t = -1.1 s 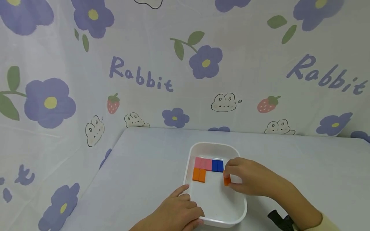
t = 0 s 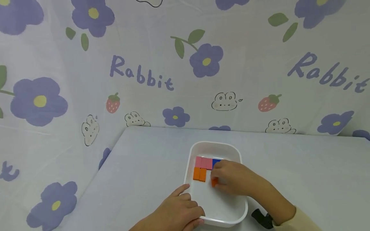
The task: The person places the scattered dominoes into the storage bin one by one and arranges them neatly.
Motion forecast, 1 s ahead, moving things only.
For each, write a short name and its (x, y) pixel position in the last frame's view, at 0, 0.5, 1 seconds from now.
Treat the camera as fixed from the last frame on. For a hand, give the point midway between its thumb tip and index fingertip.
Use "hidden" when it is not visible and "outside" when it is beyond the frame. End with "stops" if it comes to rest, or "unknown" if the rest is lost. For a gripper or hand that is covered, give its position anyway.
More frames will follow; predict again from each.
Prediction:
right hand: (214, 178) (213, 179) (215, 187)

